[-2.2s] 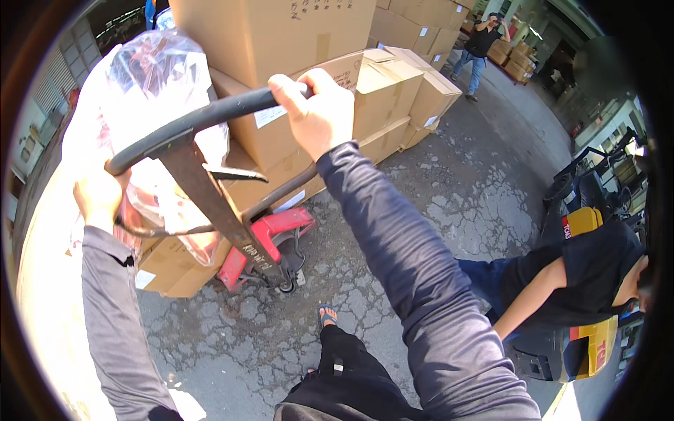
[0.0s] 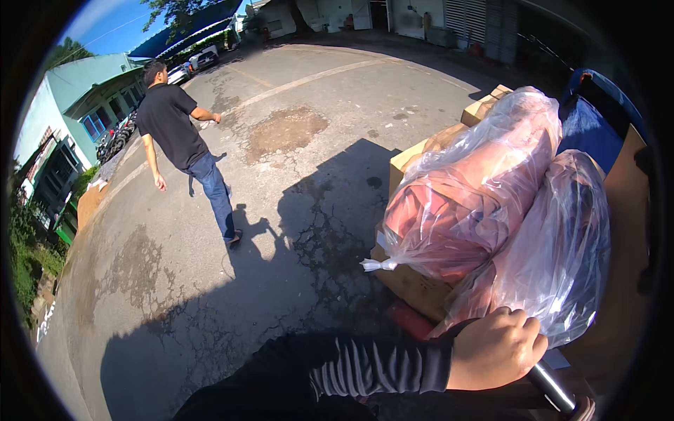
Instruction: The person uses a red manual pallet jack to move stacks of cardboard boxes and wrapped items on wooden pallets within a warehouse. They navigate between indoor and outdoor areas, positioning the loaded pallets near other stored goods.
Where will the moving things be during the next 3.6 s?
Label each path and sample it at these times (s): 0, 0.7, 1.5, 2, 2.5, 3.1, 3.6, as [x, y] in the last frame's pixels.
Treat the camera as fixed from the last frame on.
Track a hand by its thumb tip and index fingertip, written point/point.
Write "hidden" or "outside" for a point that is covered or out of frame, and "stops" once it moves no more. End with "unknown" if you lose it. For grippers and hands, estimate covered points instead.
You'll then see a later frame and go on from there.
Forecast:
red manual pallet jack: [537, 381] [489, 399] [505, 416] outside outside outside outside
left hand: [522, 357]/[519, 347] [457, 413]/[520, 380] [460, 416]/[517, 388] [446, 415]/[508, 386] [439, 399]/[500, 369] [488, 328]/[468, 333] outside
right hand: [571, 403]/[580, 400] outside outside outside outside outside outside

